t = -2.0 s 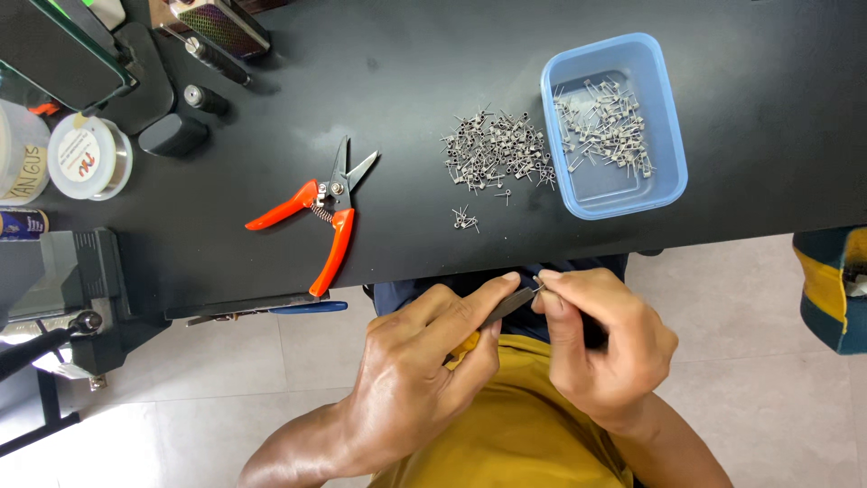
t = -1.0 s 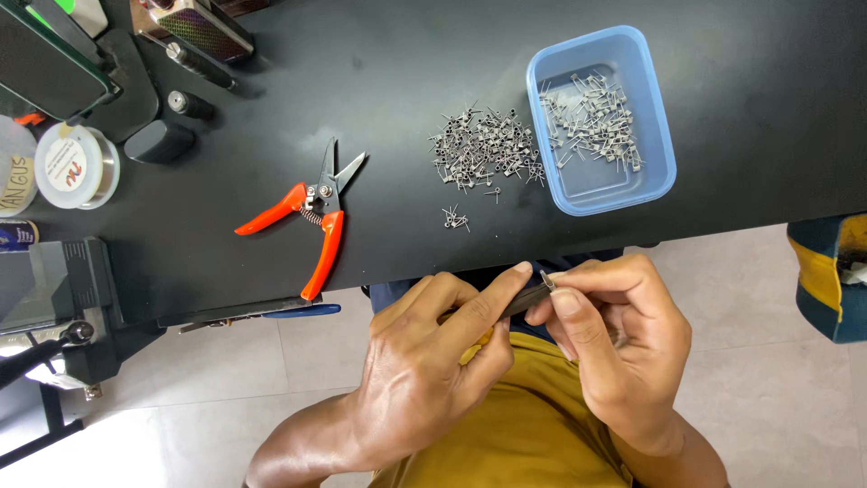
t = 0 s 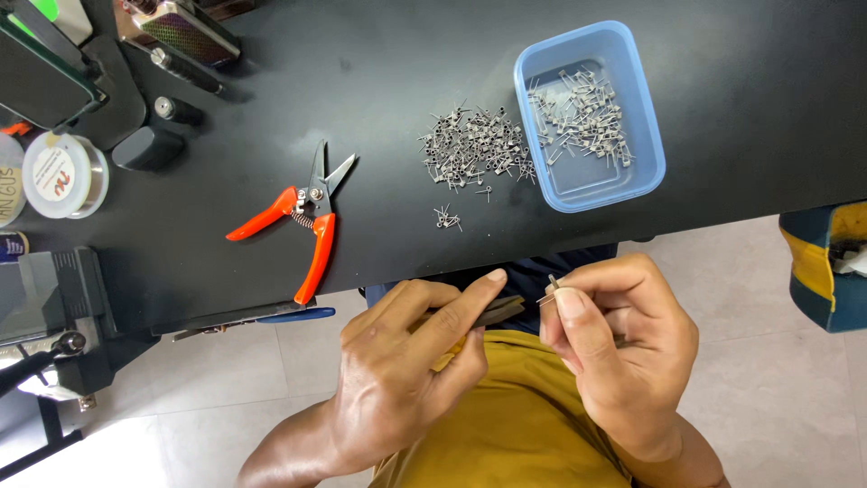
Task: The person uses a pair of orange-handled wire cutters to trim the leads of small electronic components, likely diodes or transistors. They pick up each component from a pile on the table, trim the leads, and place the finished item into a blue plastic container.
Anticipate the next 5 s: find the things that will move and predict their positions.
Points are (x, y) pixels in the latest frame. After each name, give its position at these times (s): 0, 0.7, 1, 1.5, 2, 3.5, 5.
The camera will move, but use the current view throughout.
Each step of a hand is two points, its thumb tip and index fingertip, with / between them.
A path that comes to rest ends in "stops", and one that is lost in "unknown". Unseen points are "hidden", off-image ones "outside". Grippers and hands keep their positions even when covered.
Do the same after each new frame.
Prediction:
yellow-handled pliers: (481, 320) (407, 252) (425, 300) (475, 296) (476, 317) (486, 329) (418, 262)
black-handled metal rod: (577, 309) (495, 274) (527, 311) (565, 309) (570, 317) (566, 325) (513, 289)
small wire coil with leads: hidden hidden (470, 276) (515, 265) (528, 276) (542, 293) hidden
left hand: (466, 312)/(495, 280) (431, 238)/(425, 232) (474, 283)/(462, 287) (476, 301)/(490, 253) (478, 316)/(492, 270) (474, 321)/(498, 288) (455, 261)/(459, 269)
right hand: (567, 295)/(562, 300) (495, 268)/(467, 241) (509, 292)/(476, 273) (527, 276)/(533, 267) (538, 286)/(548, 275) (550, 283)/(540, 303) (488, 276)/(487, 277)

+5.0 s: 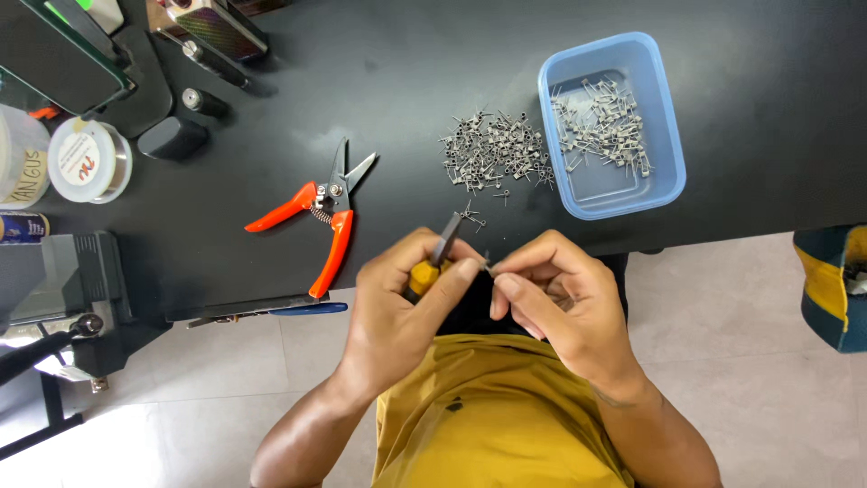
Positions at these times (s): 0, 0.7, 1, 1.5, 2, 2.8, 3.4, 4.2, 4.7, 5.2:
yellow-handled pliers: (433, 262) (471, 296) (476, 297) (495, 310) (489, 328) (505, 325) (500, 327) (448, 250) (432, 267) (464, 306)
black-handled metal rod: (526, 293) (586, 295) (590, 299) (592, 319) (581, 340) (582, 319) (572, 331) (614, 254) (522, 293) (571, 305)
small wire coil with leads: (486, 264) (547, 263) (545, 264) (549, 276) (553, 303) (552, 295) (556, 297) hidden hidden hidden
small wire coil with leads: hidden hidden hidden hidden hidden hidden hidden hidden (482, 252) (532, 281)
left hand: (470, 262)/(473, 271) (484, 297)/(497, 251) (484, 299)/(501, 250) (489, 310)/(507, 262) (494, 323)/(514, 282) (499, 320)/(522, 280) (485, 315)/(515, 282) (451, 243)/(464, 219) (470, 255)/(472, 250) (499, 304)/(493, 265)
right hand: (501, 279)/(500, 280) (552, 268)/(565, 258) (559, 274)/(545, 256) (555, 285)/(564, 273) (574, 307)/(564, 306) (569, 307)/(559, 298) (568, 296)/(563, 302) (614, 244)/(616, 199) (515, 274)/(486, 253) (543, 284)/(537, 269)

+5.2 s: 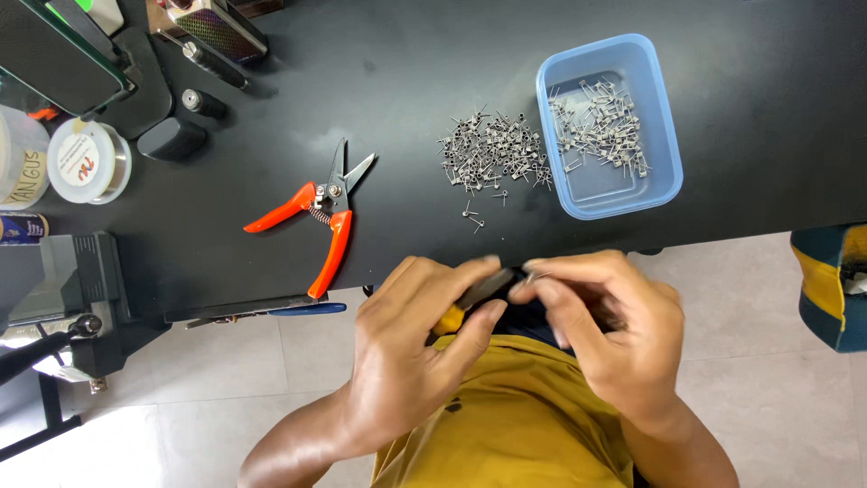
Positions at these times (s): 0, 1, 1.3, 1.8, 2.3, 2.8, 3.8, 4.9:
yellow-handled pliers: (462, 305) (486, 331) (488, 321) (508, 326) (507, 329) (506, 331) (460, 247) (492, 301)
black-handled metal rod: (569, 304) (576, 336) (577, 312) (588, 325) (586, 335) (601, 343) (545, 272) (621, 304)
small wire coil with leads: (530, 279) (546, 299) (547, 285) (554, 300) (563, 301) (563, 303) hidden hidden
left hand: (497, 303)/(491, 263) (495, 330)/(517, 287) (498, 323)/(508, 274) (499, 325)/(523, 285) (473, 312)/(521, 286) (473, 312)/(518, 285) (492, 236)/(488, 231) (493, 301)/(513, 256)
right hand: (541, 283)/(535, 268) (566, 301)/(560, 303) (560, 302)/(551, 285) (572, 312)/(562, 302) (579, 295)/(569, 306) (571, 316)/(597, 305) (539, 263)/(517, 229) (585, 269)/(590, 254)

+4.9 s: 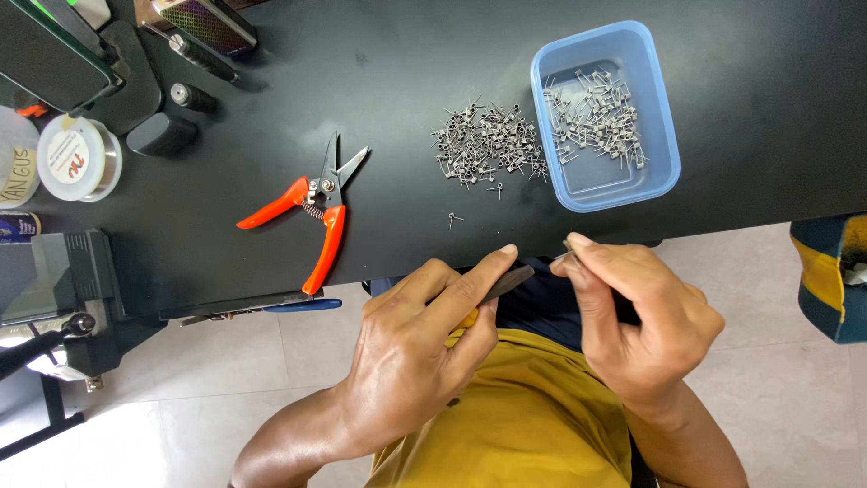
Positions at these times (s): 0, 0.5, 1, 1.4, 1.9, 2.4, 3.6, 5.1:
yellow-handled pliers: (484, 298) (506, 314) (491, 329) (494, 322) (511, 318) (507, 318) (426, 243) (491, 302)
black-handled metal rod: (614, 300) (606, 321) (587, 337) (590, 309) (586, 315) (579, 314) (524, 275) (593, 310)
small wire coil with leads: (569, 251) (562, 273) (558, 301) (574, 278) (561, 289) (566, 288) hidden hidden
small wire coil with leads: (451, 217) (451, 217) (451, 217) (451, 217) (451, 217) (451, 217) (475, 246) (546, 264)
left hand: (485, 298)/(504, 252) (505, 312)/(525, 262) (493, 316)/(525, 279) (489, 315)/(515, 275) (503, 312)/(530, 272) (491, 310)/(523, 273) (467, 243)/(464, 243) (494, 302)/(511, 253)
right hand: (577, 265)/(583, 250) (570, 287)/(585, 273) (578, 300)/(567, 301) (596, 295)/(584, 276) (572, 298)/(570, 292) (578, 289)/(574, 289) (510, 262)/(488, 239) (555, 281)/(565, 263)

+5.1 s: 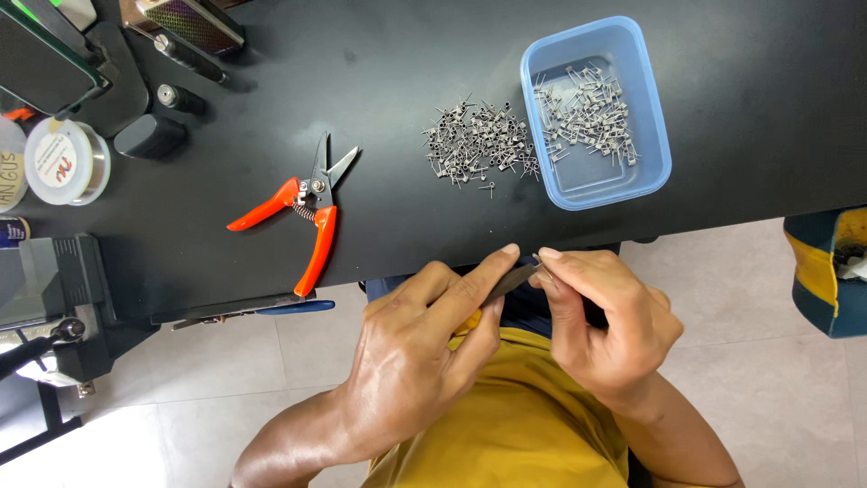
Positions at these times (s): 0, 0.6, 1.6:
yellow-handled pliers: (485, 301) (481, 324) (506, 332)
black-handled metal rod: (588, 308) (577, 333) (587, 331)
small wire coil with leads: (539, 262) (548, 296) (568, 298)
left hand: (488, 301)/(505, 251) (488, 313)/(512, 276) (497, 324)/(526, 290)
right hand: (550, 279)/(560, 260) (565, 295)/(556, 304) (579, 291)/(569, 308)

